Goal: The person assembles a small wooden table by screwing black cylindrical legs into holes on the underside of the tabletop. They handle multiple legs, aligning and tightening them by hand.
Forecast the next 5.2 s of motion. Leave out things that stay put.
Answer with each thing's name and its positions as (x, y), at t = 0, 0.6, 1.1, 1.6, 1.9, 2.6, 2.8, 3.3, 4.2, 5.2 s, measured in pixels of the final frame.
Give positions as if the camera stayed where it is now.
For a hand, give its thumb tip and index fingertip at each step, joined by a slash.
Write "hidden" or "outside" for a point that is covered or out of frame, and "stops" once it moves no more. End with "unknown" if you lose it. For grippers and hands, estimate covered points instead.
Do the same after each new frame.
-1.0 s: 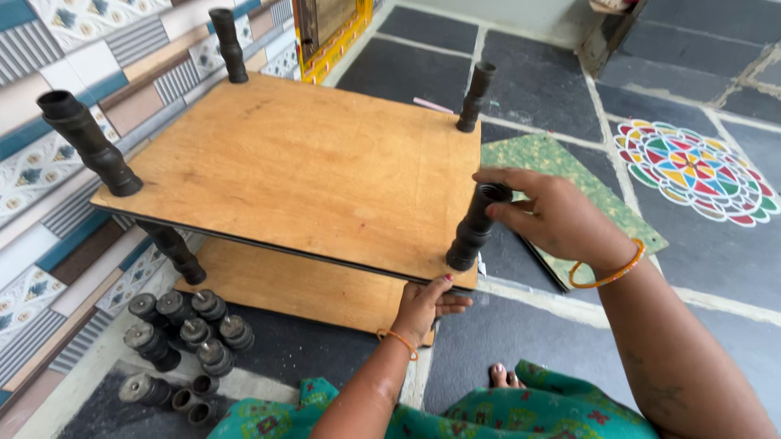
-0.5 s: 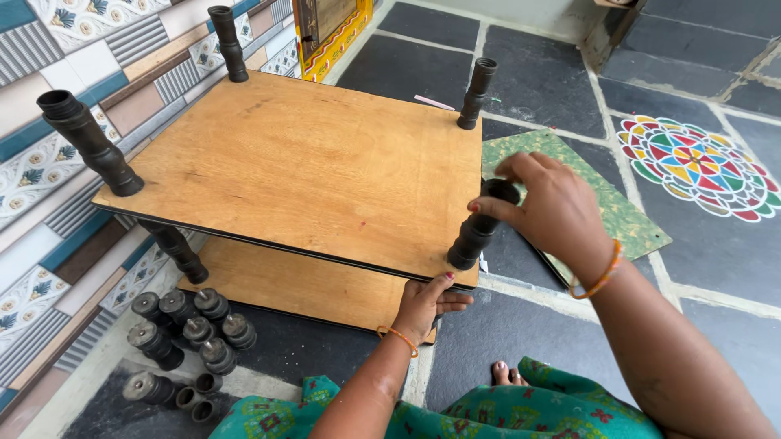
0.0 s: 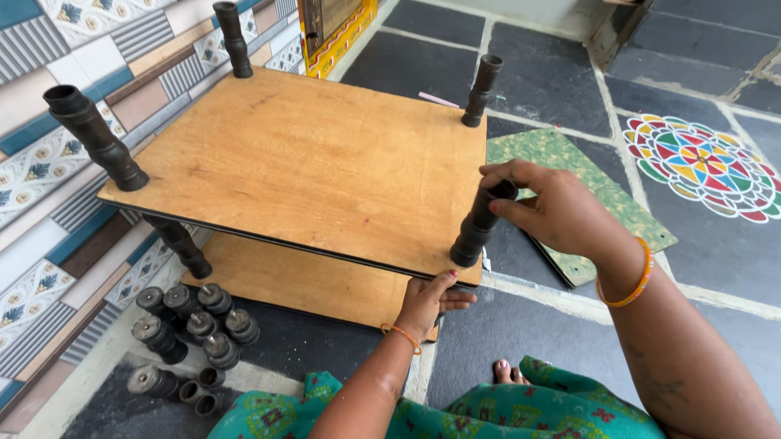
left hand: (451, 272)/(461, 274) (450, 271)/(459, 272) (449, 272)/(457, 277) (460, 292)/(453, 274) (467, 291)/(456, 278) (468, 289)/(458, 273) (469, 287)/(459, 277) (473, 286)/(458, 276) (484, 263)/(449, 206) (467, 263)/(464, 233)
right hand: (483, 211)/(488, 184) (474, 214)/(478, 169) (463, 219)/(474, 166) (465, 214)/(490, 161) (460, 227)/(489, 172) (459, 229)/(463, 204) (461, 228)/(464, 205) (467, 228)/(475, 214) (454, 224)/(464, 217) (485, 217)/(477, 178)

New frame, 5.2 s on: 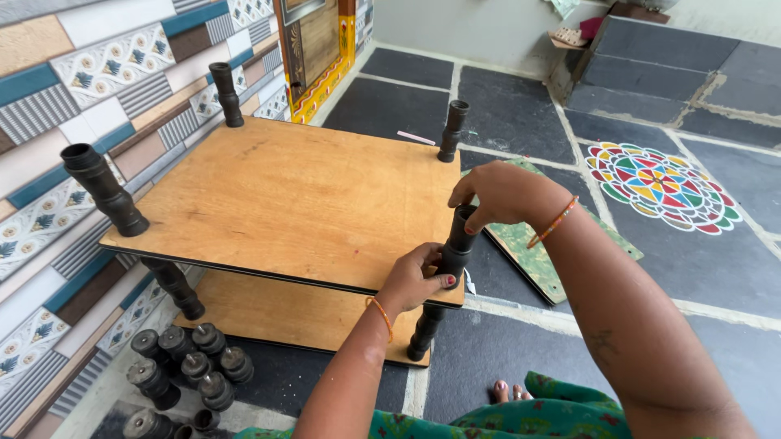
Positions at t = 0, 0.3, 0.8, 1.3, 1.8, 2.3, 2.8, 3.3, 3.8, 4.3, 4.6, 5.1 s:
left hand: (455, 281)/(449, 253) (455, 286)/(444, 245) (449, 285)/(445, 242) (450, 287)/(447, 244) (449, 286)/(441, 236) (453, 286)/(444, 235) (455, 288)/(444, 230) (459, 295)/(442, 232) (454, 292)/(440, 230) (434, 275)/(436, 228) stops
right hand: (465, 235)/(455, 201) (448, 224)/(478, 208) (459, 227)/(446, 201) (438, 220)/(452, 198) (441, 226)/(460, 198) (441, 227)/(461, 201) (436, 223)/(450, 195) (440, 226)/(444, 200) (453, 230)/(449, 205) (450, 237)/(449, 208) (448, 211)/(482, 211) (456, 235)/(478, 208)

